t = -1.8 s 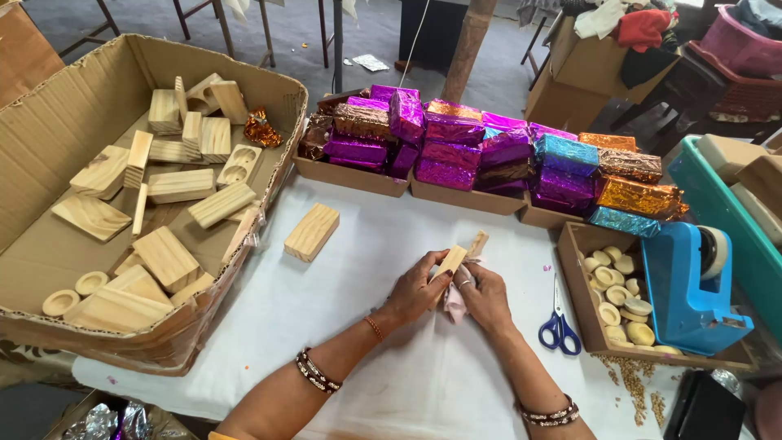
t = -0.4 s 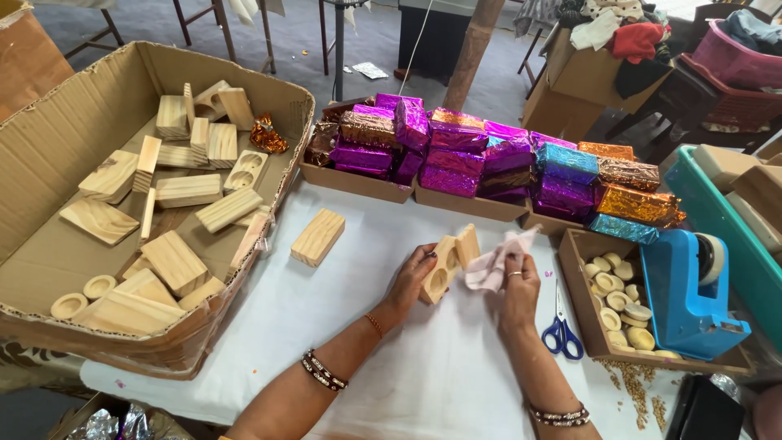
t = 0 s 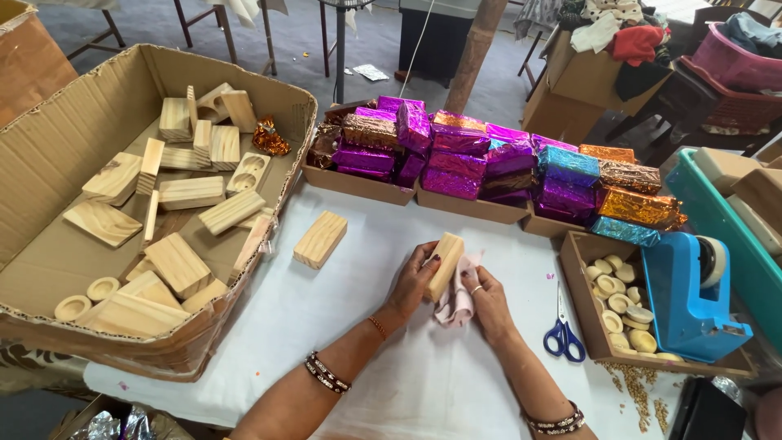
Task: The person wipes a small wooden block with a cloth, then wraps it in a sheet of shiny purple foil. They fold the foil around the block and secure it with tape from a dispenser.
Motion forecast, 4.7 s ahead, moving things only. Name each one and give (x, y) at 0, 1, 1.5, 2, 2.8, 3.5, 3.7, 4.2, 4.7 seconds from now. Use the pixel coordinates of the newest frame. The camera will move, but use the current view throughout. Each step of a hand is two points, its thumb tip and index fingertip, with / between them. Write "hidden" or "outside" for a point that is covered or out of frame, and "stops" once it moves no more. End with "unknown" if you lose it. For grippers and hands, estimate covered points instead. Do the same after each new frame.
wooden block with swivel lid: (444, 266) (457, 272) (459, 284) (447, 290) (444, 294) (450, 290) (453, 288) (465, 283) (478, 287)
pale pink cloth: (456, 298) (414, 262) (495, 247) (445, 258) (432, 270) (452, 262) (431, 277) (502, 261) (434, 289)
left hand: (438, 258)/(442, 244) (441, 297)/(440, 275) (450, 308)/(454, 270) (458, 309)/(430, 252) (456, 310)/(442, 270) (452, 313)/(446, 281) (445, 310)/(446, 290) (459, 306)/(449, 276) (449, 309)/(443, 294)
right hand: (467, 274)/(457, 269) (435, 292)/(433, 267) (498, 267)/(498, 260) (456, 275)/(460, 265) (451, 278)/(450, 270) (467, 272)/(468, 265) (446, 283)/(446, 270) (512, 261)/(516, 245) (438, 287)/(431, 278)

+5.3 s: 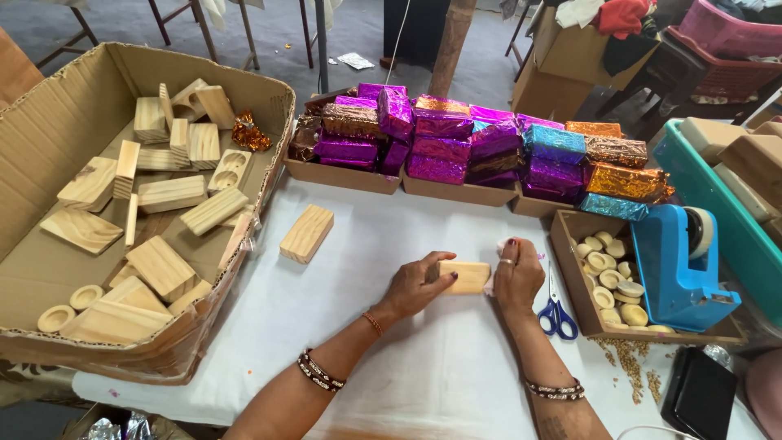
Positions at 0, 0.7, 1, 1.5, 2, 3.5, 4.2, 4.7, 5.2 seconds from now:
wooden block with swivel lid: (462, 277) (454, 271) (456, 279) (437, 278) (460, 270) (449, 274) (443, 271) (449, 272) (452, 270)
pale pink cloth: (495, 271) (474, 290) (477, 285) (433, 258) (499, 240) (467, 255) (447, 255) (471, 258) (469, 253)
left hand: (454, 278)/(451, 258) (456, 295)/(448, 245) (446, 292)/(450, 262) (451, 297)/(440, 267) (452, 293)/(441, 265) (428, 256)/(423, 228) (450, 289)/(442, 267) stops
right hand: (513, 240)/(507, 244) (481, 251)/(477, 253) (485, 249)/(478, 255) (445, 260)/(441, 256) (511, 240)/(507, 245) (479, 248)/(476, 248) (455, 257)/(456, 253) (479, 251)/(480, 249) (481, 248)/(476, 253)

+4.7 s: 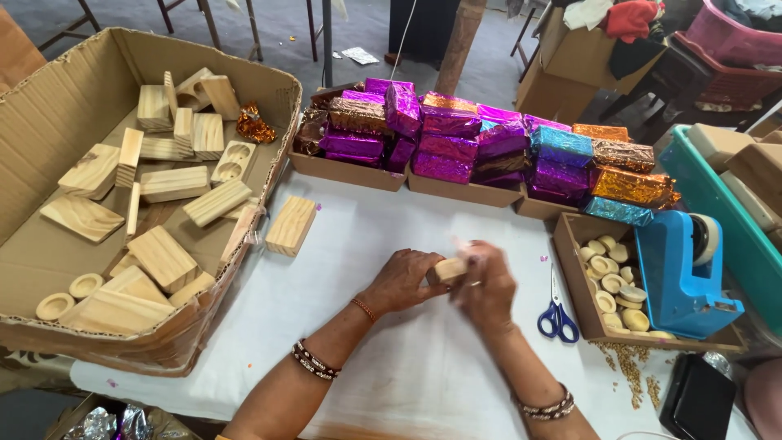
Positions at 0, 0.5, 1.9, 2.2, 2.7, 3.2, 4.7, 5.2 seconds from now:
pale pink cloth: (470, 257) (468, 251) (432, 256) (455, 246) (483, 245) (446, 250) (464, 244) (459, 246)
right hand: (478, 249)/(479, 247) (480, 246)/(475, 252) (443, 265)/(442, 251) (466, 250)/(466, 249) (489, 245)/(487, 243) (455, 255)/(459, 257) (471, 253)/(477, 252) (467, 256)/(473, 254)

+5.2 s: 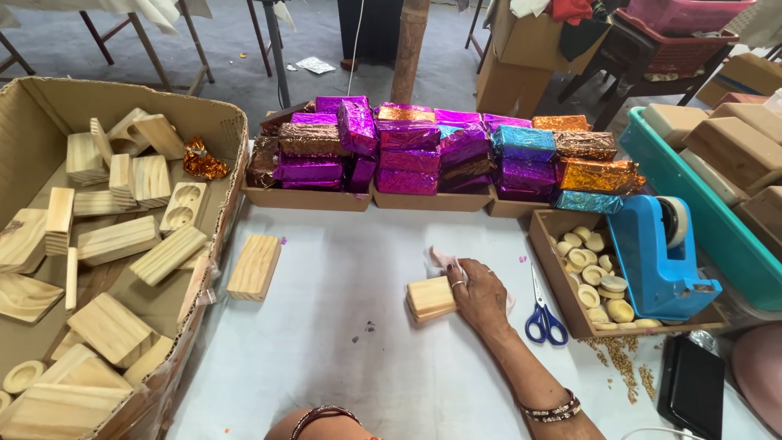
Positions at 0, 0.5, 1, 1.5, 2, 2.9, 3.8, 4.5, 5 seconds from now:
wooden block with swivel lid: (431, 298) (439, 295) (449, 290) (431, 294) (449, 289) (443, 292) (436, 300) (440, 290) (430, 295)
pale pink cloth: (444, 259) (456, 256) (476, 260) (424, 274) (481, 295) (453, 272) (448, 279) (449, 270) (426, 286)
right hand: (452, 269)/(459, 265) (462, 265)/(466, 248) (482, 261)/(473, 253) (428, 284)/(423, 261) (486, 256)/(486, 272) (465, 272)/(463, 268) (436, 293)/(445, 266) (457, 264)/(454, 264) (427, 286)/(427, 270)

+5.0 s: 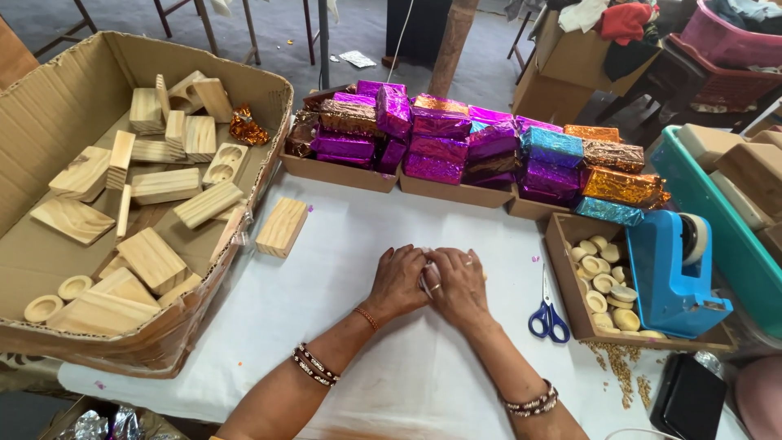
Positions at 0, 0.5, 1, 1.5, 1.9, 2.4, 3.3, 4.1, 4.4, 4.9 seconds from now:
wooden block with swivel lid: (431, 280) (448, 277) (441, 271) (452, 266) (442, 266) (443, 266) stops
pale pink cloth: (429, 268) (483, 254) (448, 264) (483, 251) (459, 259) (433, 272) (466, 257) (465, 265) (468, 265) (476, 255)
left hand: (442, 296)/(429, 261) (452, 292)/(428, 275) (445, 287)/(437, 263) (445, 280)/(441, 254) (444, 284)/(438, 258) (434, 281)/(430, 264) (444, 287)/(436, 261) (445, 283)/(430, 249) (437, 279)/(442, 244) (439, 281)/(436, 254)
right hand: (429, 268)/(431, 253) (488, 243)/(493, 241) (455, 253)/(453, 253) (491, 240)/(494, 238) (465, 248)/(462, 247) (434, 265)/(434, 247) (466, 252)/(468, 246) (471, 250)/(470, 243) (473, 249)/(472, 244) (483, 247)/(484, 236)

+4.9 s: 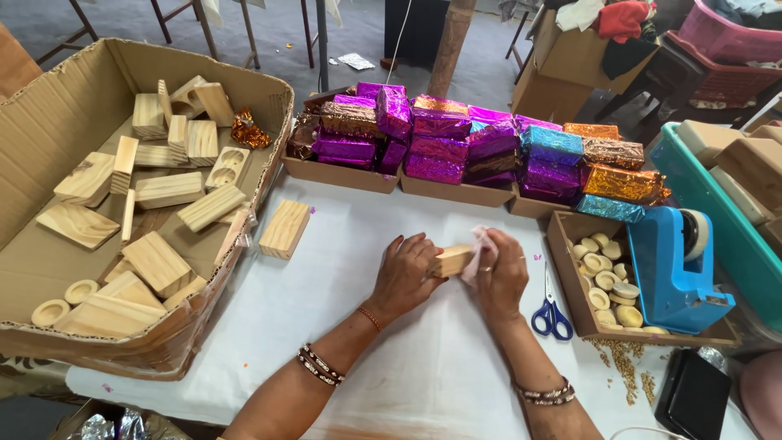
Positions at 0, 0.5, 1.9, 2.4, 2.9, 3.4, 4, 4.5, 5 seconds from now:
pale pink cloth: (479, 252) (472, 253) (529, 258) (529, 258) (529, 258) (545, 262) (541, 267) stops
left hand: (443, 278)/(439, 252) (442, 280)/(431, 258) (437, 275)/(428, 242) (439, 269)/(426, 248) (433, 282)/(430, 246) (434, 283)/(429, 247) (437, 279)/(432, 243) (435, 288)/(430, 247) (424, 256)/(414, 239)
right hand: (486, 243)/(487, 232) (465, 252)/(471, 236) (452, 259)/(467, 234) (461, 252)/(464, 248) (455, 258)/(459, 247) (501, 242)/(502, 253) (438, 281)/(452, 249) (477, 251)/(463, 245) (483, 246)/(469, 247)

